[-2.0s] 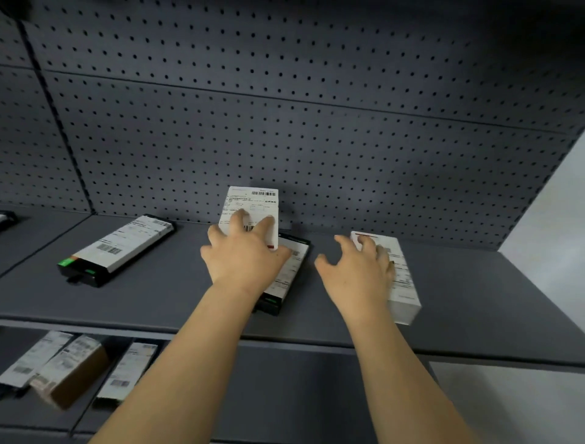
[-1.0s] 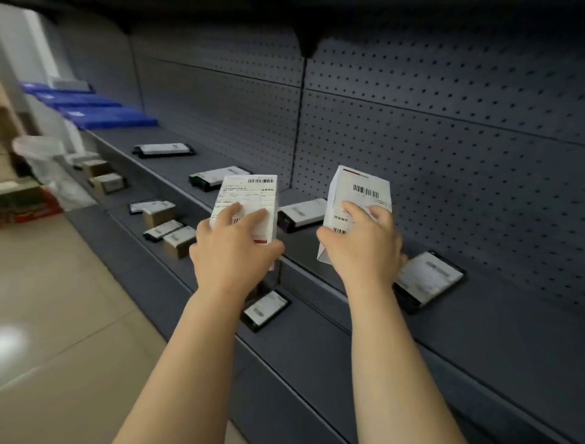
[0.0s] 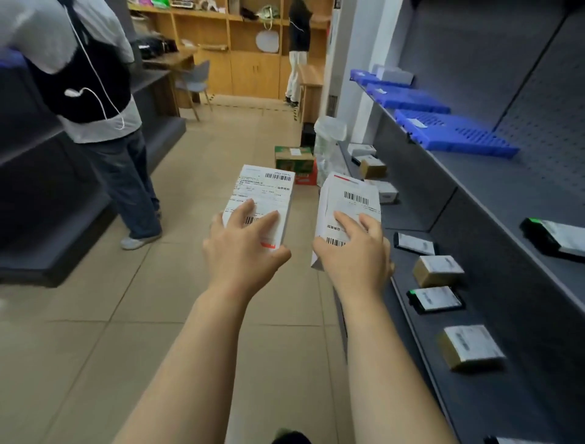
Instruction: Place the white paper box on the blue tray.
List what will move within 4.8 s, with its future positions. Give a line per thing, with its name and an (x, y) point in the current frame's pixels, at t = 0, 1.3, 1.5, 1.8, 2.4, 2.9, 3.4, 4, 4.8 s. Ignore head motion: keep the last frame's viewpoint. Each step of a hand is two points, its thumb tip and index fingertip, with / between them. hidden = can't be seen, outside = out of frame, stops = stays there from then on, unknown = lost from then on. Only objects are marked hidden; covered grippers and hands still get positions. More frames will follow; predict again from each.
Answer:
white paper box with shipping label: (260, 205) (258, 80) (266, 69) (283, 65) (345, 53) (380, 54) (394, 60) (393, 64) (389, 66)
white paper box with barcodes: (347, 218) (289, 77) (298, 67) (309, 61) (355, 53) (386, 61) (399, 63) (399, 69) (401, 71)
left hand: (282, 248)/(276, 212) (267, 84)/(265, 75) (275, 75)/(272, 64) (288, 68)/(288, 60) (334, 54)/(340, 46) (366, 55)/(375, 47) (380, 58)/(389, 52) (382, 56)/(390, 54) (367, 56)/(374, 57)
right hand: (320, 237)/(336, 208) (279, 86)/(286, 78) (287, 75)/(294, 69) (298, 67)/(306, 62) (342, 54)/(353, 50) (372, 58)/(383, 54) (385, 58)/(395, 55) (390, 53)/(398, 57) (364, 59)/(369, 60)

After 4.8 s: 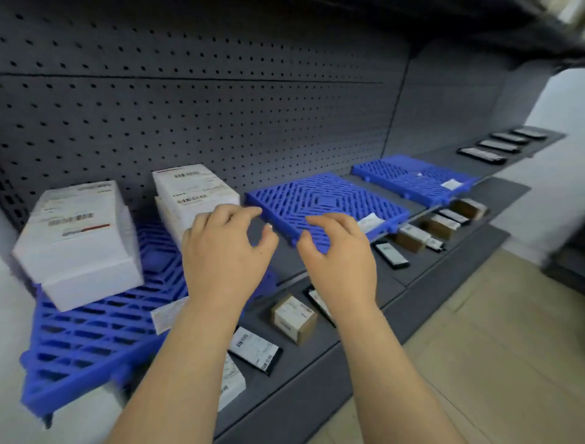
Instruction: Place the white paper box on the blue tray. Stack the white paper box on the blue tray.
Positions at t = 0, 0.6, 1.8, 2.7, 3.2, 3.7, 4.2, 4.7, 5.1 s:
white paper box with red and grey stripe: (229, 383) (229, 383) (229, 383) (229, 383) (229, 383) (229, 383) (213, 376) outside outside
left hand: (266, 226)/(256, 211) (533, 255)/(513, 236) outside/(551, 235) outside (215, 442)/(190, 435) (191, 412)/(172, 404) (182, 415)/(161, 406) outside outside
right hand: (305, 230)/(306, 217) outside outside outside/(281, 396) (235, 415)/(239, 384) (205, 398)/(221, 361) (205, 403)/(213, 365) outside/(257, 430) outside

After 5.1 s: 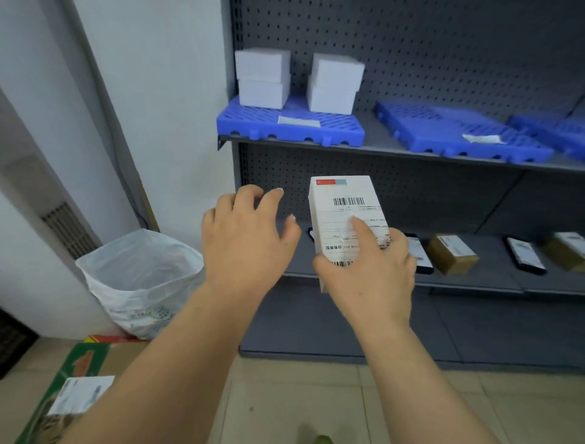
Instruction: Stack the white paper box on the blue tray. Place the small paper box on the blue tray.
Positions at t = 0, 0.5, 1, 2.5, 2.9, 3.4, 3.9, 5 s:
white paper box with red and grey stripe: (347, 226) (395, 81) (364, 16) (313, 54) stops
left hand: (287, 215)/(272, 192) (315, 47)/(295, 34) outside outside outside outside outside outside
right hand: (319, 253)/(355, 211) (364, 94)/(413, 51) (349, 19)/outside outside outside outside unknown

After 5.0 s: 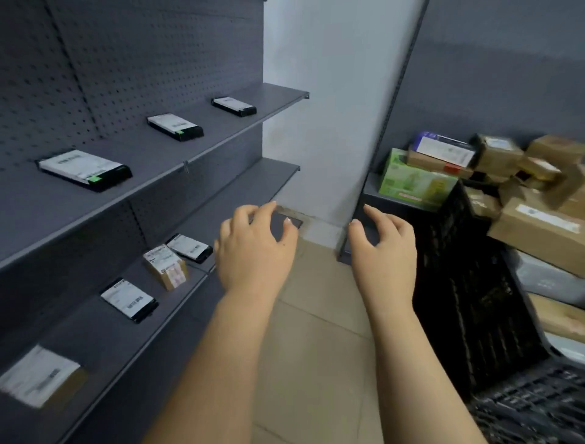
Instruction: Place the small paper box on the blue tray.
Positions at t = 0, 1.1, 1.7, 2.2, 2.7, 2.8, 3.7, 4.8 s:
small brown box with red-printed tape: (165, 266) (165, 266) (165, 266) (165, 266) (165, 266) (165, 266) (165, 266) (137, 264)
left hand: (284, 220)/(272, 200) (202, 155)/(177, 150) (191, 261)/(133, 271) (119, 367)/(16, 397) (94, 405)/(6, 429) (109, 378)/(37, 392) (178, 289)/(157, 291) (115, 311)/(87, 310)
right hand: (357, 220)/(366, 202) (238, 135)/(232, 126) (215, 193)/(195, 178) (186, 258)/(168, 233) (144, 320)/(133, 289) (151, 311)/(139, 284) (190, 276)/(185, 262) (134, 281)/(131, 263)

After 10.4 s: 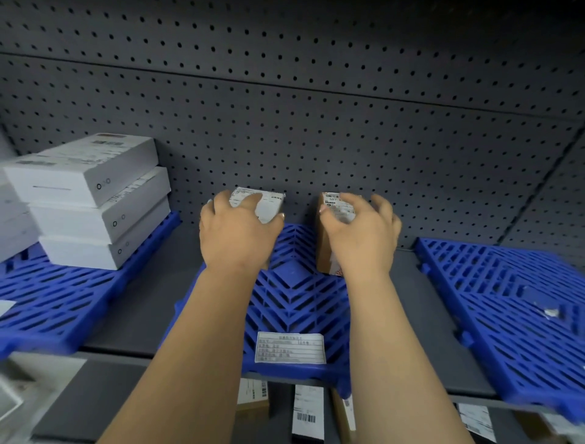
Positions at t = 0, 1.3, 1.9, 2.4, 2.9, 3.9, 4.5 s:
small brown box with red-printed tape: (338, 229) outside hidden hidden hidden hidden hidden
small brown box with white label top: (256, 211) outside hidden hidden hidden hidden hidden
small brown cardboard box with label: (344, 414) (344, 414) (344, 414) (344, 414) (356, 402) (308, 364) outside
small brown cardboard box with label: (253, 395) (253, 395) (253, 395) (253, 395) (253, 395) (253, 388) outside
left hand: (278, 210)/(252, 189) outside outside outside (327, 436)/(315, 405) (271, 392)/(260, 365) outside
right hand: (325, 204)/(341, 192) outside outside outside (341, 430)/(360, 403) (292, 380)/(306, 354) outside

